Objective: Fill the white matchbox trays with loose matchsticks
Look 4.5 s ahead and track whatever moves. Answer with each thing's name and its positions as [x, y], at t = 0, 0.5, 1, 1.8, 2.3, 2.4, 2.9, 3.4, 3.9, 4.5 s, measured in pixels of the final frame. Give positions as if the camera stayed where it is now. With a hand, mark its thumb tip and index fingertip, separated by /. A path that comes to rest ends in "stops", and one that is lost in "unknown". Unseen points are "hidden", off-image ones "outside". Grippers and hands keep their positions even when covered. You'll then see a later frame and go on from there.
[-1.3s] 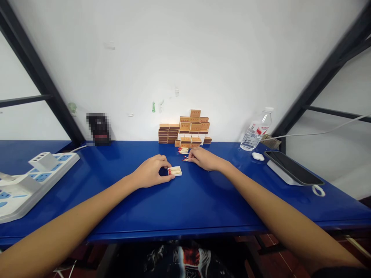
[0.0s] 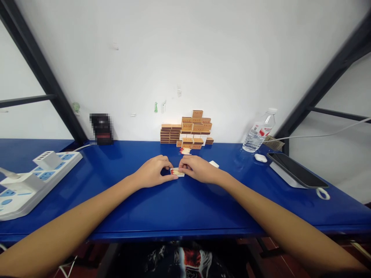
white matchbox tray: [177, 172] [176, 173] [169, 164] hidden hidden hidden hidden hidden hidden hidden
white matchbox tray: [214, 164] [214, 164] [211, 166] [186, 171] [183, 170] stops
pinch of red-tipped matchsticks: hidden hidden [190, 161] [189, 160] [182, 168] [180, 170] hidden hidden hidden hidden
left hand: [178, 177]/[174, 173] [179, 178]/[173, 174] [169, 167]/[163, 165] [184, 180]/[181, 172] [180, 177]/[178, 171] stops
right hand: [180, 169]/[181, 171] [177, 172]/[179, 173] [212, 171]/[210, 162] [188, 161]/[190, 161] [185, 165]/[186, 168] [183, 170]/[183, 172] [180, 171]/[180, 172] [180, 175]/[180, 178] [185, 155]/[183, 152] [186, 158]/[188, 158]

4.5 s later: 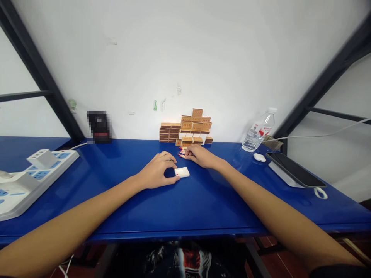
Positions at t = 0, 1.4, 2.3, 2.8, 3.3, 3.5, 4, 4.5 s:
pinch of red-tipped matchsticks: [183, 156] [181, 169] [180, 169] [181, 170] [178, 172] [179, 171] hidden hidden
right hand: [185, 157]/[187, 157] [189, 170]/[191, 171] [186, 168]/[186, 172] [176, 173]/[177, 171] [177, 169]/[177, 170] [182, 169]/[181, 169] [180, 171]/[181, 171] [180, 172]/[180, 173]

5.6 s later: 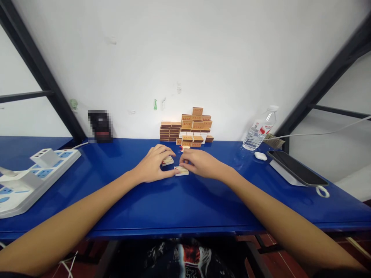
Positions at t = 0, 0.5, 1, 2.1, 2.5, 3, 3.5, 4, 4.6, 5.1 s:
pinch of red-tipped matchsticks: hidden [185, 151] [186, 157] [180, 169] hidden hidden hidden hidden hidden hidden
pinch of red-tipped matchsticks: hidden hidden hidden hidden [186, 151] [185, 152] [183, 165] [179, 168] hidden hidden
left hand: [177, 171]/[176, 159] [167, 164]/[168, 159] [178, 178]/[178, 168] [176, 176]/[177, 171] [176, 176]/[177, 171] [176, 176]/[177, 171] [176, 175]/[176, 170] [176, 176]/[176, 171] [175, 171]/[174, 169] [173, 170]/[172, 171]
right hand: [182, 164]/[183, 165] [185, 154]/[187, 152] [188, 156]/[191, 158] [180, 167]/[181, 168] [189, 152]/[191, 152] [187, 153]/[190, 154] [187, 163]/[189, 165] [183, 168]/[183, 168] [186, 169]/[186, 170] [184, 165]/[183, 167]

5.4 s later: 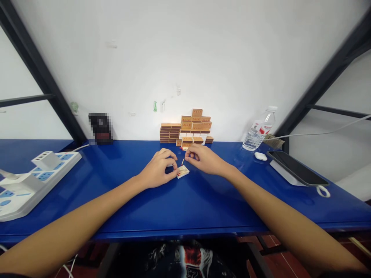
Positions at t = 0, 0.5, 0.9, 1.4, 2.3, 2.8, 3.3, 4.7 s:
pinch of red-tipped matchsticks: hidden hidden hidden hidden [185, 148] [185, 149] [188, 157] [181, 168]
right hand: [187, 158]/[187, 161] [188, 171]/[187, 172] [186, 170]/[187, 172] [185, 161]/[181, 161] [188, 151]/[188, 151] [187, 151]/[188, 153] [189, 156]/[192, 160] [186, 169]/[186, 171]

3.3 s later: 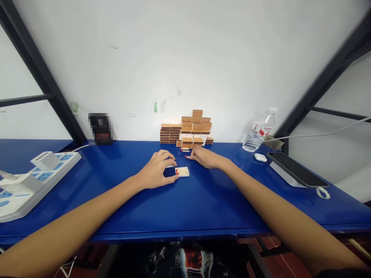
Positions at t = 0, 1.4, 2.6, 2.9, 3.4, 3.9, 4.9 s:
pinch of red-tipped matchsticks: [188, 158] [181, 169] hidden hidden hidden hidden hidden
pinch of red-tipped matchsticks: hidden hidden [185, 150] [184, 154] [186, 156] [169, 163] hidden
left hand: [178, 177]/[177, 169] [176, 170]/[175, 171] [168, 168]/[167, 164] [169, 168]/[168, 164] [170, 169]/[170, 164] [171, 169]/[170, 164] [170, 170]/[169, 161]
right hand: [189, 157]/[192, 160] [186, 170]/[186, 171] [184, 152]/[184, 150] [183, 153]/[186, 154] [185, 155]/[189, 159] [170, 160]/[171, 161] [185, 158]/[189, 162]

